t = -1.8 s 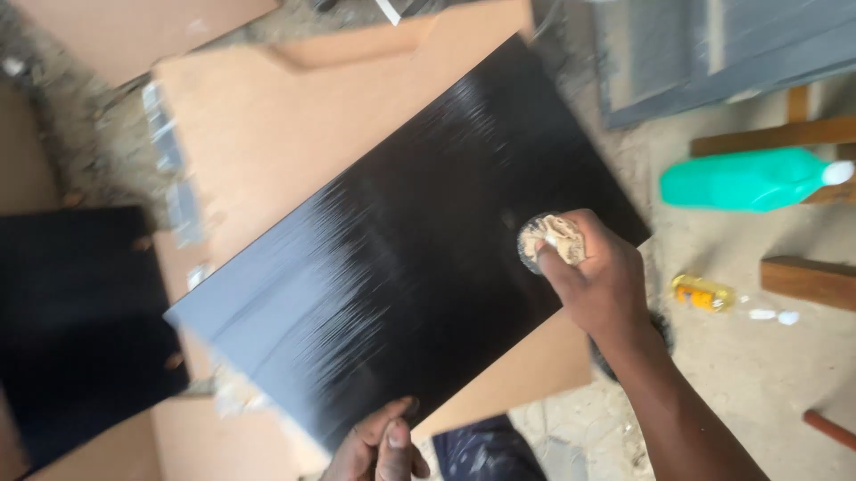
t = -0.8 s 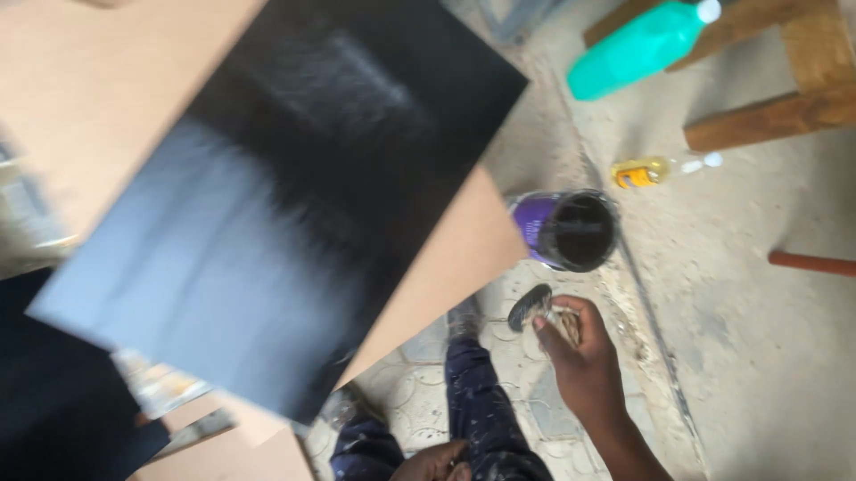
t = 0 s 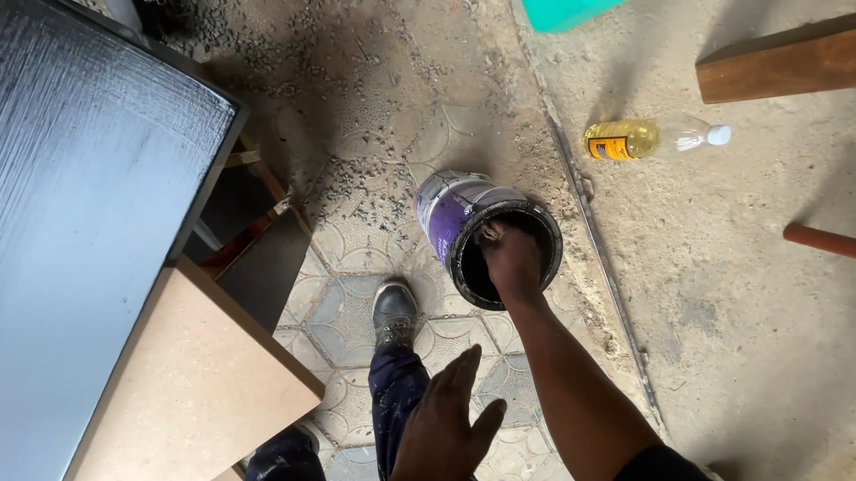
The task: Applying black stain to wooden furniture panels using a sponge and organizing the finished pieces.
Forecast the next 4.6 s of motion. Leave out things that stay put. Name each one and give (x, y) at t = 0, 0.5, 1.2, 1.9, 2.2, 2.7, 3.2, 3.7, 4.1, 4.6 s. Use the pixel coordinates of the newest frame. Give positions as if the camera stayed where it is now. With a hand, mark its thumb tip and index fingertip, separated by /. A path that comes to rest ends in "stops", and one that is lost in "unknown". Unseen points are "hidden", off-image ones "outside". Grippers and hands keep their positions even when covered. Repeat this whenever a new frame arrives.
black-stained sponge applicator: (490, 234) (490, 256) (493, 284) (490, 236) (491, 237) (496, 268) (525, 269) (496, 234) (495, 235) (502, 272)
left hand: (501, 406)/(476, 347) (503, 423)/(478, 365) (490, 444)/(467, 389) (486, 436)/(466, 385) (488, 430)/(467, 382) (464, 369)/(442, 334) (478, 303)/(456, 270) (471, 314)/(447, 283) (470, 316)/(446, 283) (458, 305)/(450, 287)
right hand: (481, 239)/(490, 223) (492, 242)/(486, 253) (492, 259)/(501, 274) (478, 244)/(491, 227) (478, 245)/(490, 241) (504, 252)/(508, 259) (527, 260)/(519, 270) (483, 238)/(495, 237) (483, 242)/(494, 235) (506, 266)/(496, 258)

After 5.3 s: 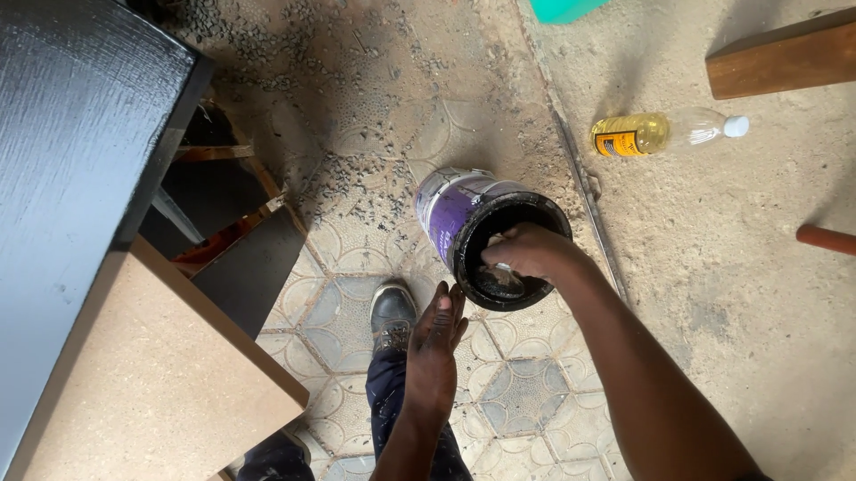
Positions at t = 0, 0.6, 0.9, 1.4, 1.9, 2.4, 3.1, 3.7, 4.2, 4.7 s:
black-stained sponge applicator: (502, 271) (508, 269) (489, 269) (512, 284) (487, 289) (499, 265) (532, 289) (499, 245) (492, 226) (506, 260)
left hand: (444, 299)/(444, 282) (440, 302)/(443, 282) (432, 303)/(444, 284) (417, 309)/(441, 290) (394, 312)/(438, 292) (402, 308)/(438, 287) (392, 321)/(435, 297) (453, 339)/(450, 320) (451, 334)/(452, 311) (448, 322)/(442, 296)
right hand: (491, 264)/(498, 271) (512, 248)/(507, 257) (478, 262)/(494, 270) (522, 277)/(518, 285) (497, 297)/(492, 281) (491, 287)/(494, 267) (551, 276)/(523, 264) (488, 251)/(501, 233) (488, 243)/(493, 219) (517, 248)/(510, 245)

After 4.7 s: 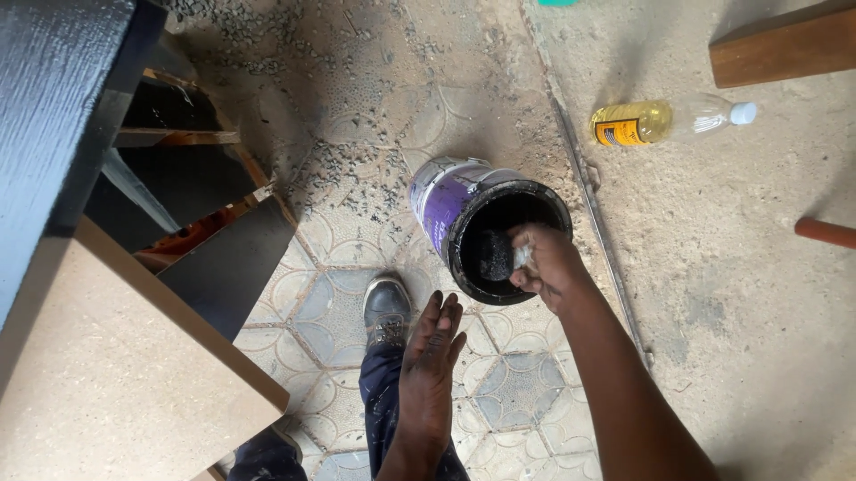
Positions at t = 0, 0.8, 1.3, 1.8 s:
black-stained sponge applicator: (504, 255) (498, 265) (500, 265) (522, 284)
left hand: (445, 321)/(438, 293) (423, 306)/(442, 285) (422, 307)/(444, 286) (439, 396)/(430, 358)
right hand: (517, 244)/(509, 240) (491, 246)/(498, 252) (491, 243)/(501, 251) (522, 248)/(510, 256)

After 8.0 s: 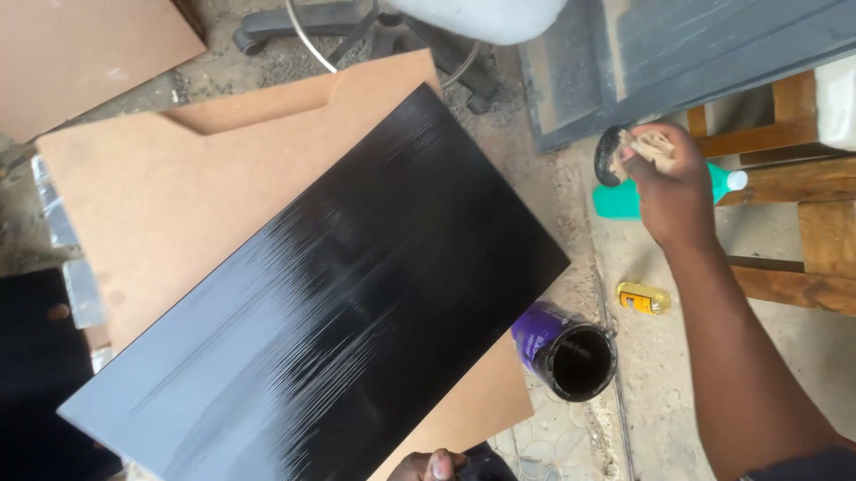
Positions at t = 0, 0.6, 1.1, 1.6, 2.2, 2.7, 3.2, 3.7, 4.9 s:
black-stained sponge applicator: (629, 154) (350, 451) outside (619, 206) (551, 185) (607, 261) (640, 338) outside outside
left hand: (449, 456)/(454, 452) outside unknown
right hand: (621, 156)/(628, 143) (338, 477)/(351, 437) outside (616, 202)/(620, 191) (553, 181)/(537, 177) (602, 266)/(591, 253) (638, 342)/(627, 315) outside outside

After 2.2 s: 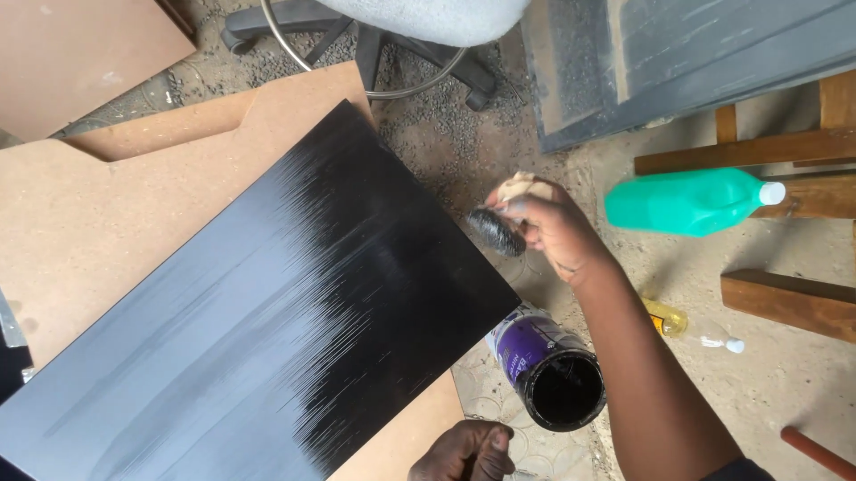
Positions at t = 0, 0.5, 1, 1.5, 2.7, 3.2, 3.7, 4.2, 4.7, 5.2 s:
black-stained sponge applicator: (506, 218) (570, 306) (607, 390) outside outside outside outside outside (564, 423) (541, 398)
left hand: (507, 431)/(512, 442) (494, 462)/outside outside outside outside unknown
right hand: (507, 214)/(491, 207) (562, 313)/(553, 295) (599, 404)/(593, 367) outside outside outside outside outside (577, 432)/(564, 426) (549, 398)/(541, 397)

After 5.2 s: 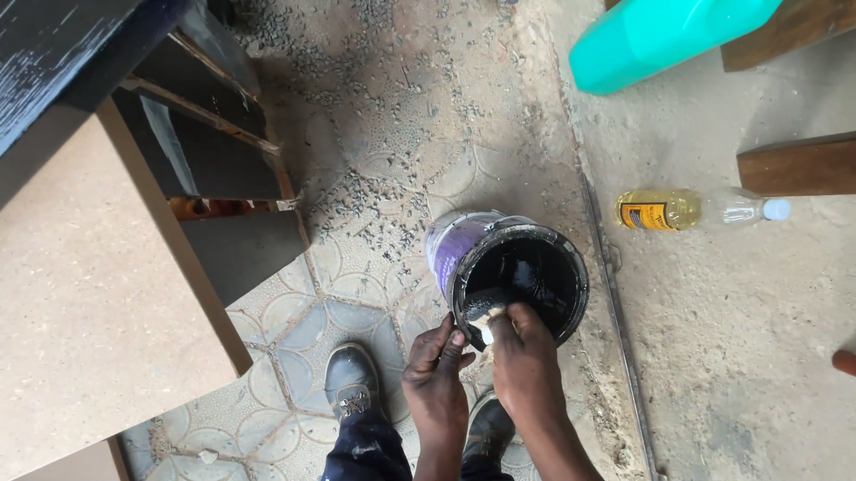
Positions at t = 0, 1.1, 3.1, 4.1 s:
black-stained sponge applicator: (487, 318) (597, 339) outside hidden
left hand: (462, 341)/(451, 322) (560, 385)/(556, 373) outside unknown
right hand: (497, 315)/(489, 319) (589, 353)/(597, 330) outside unknown

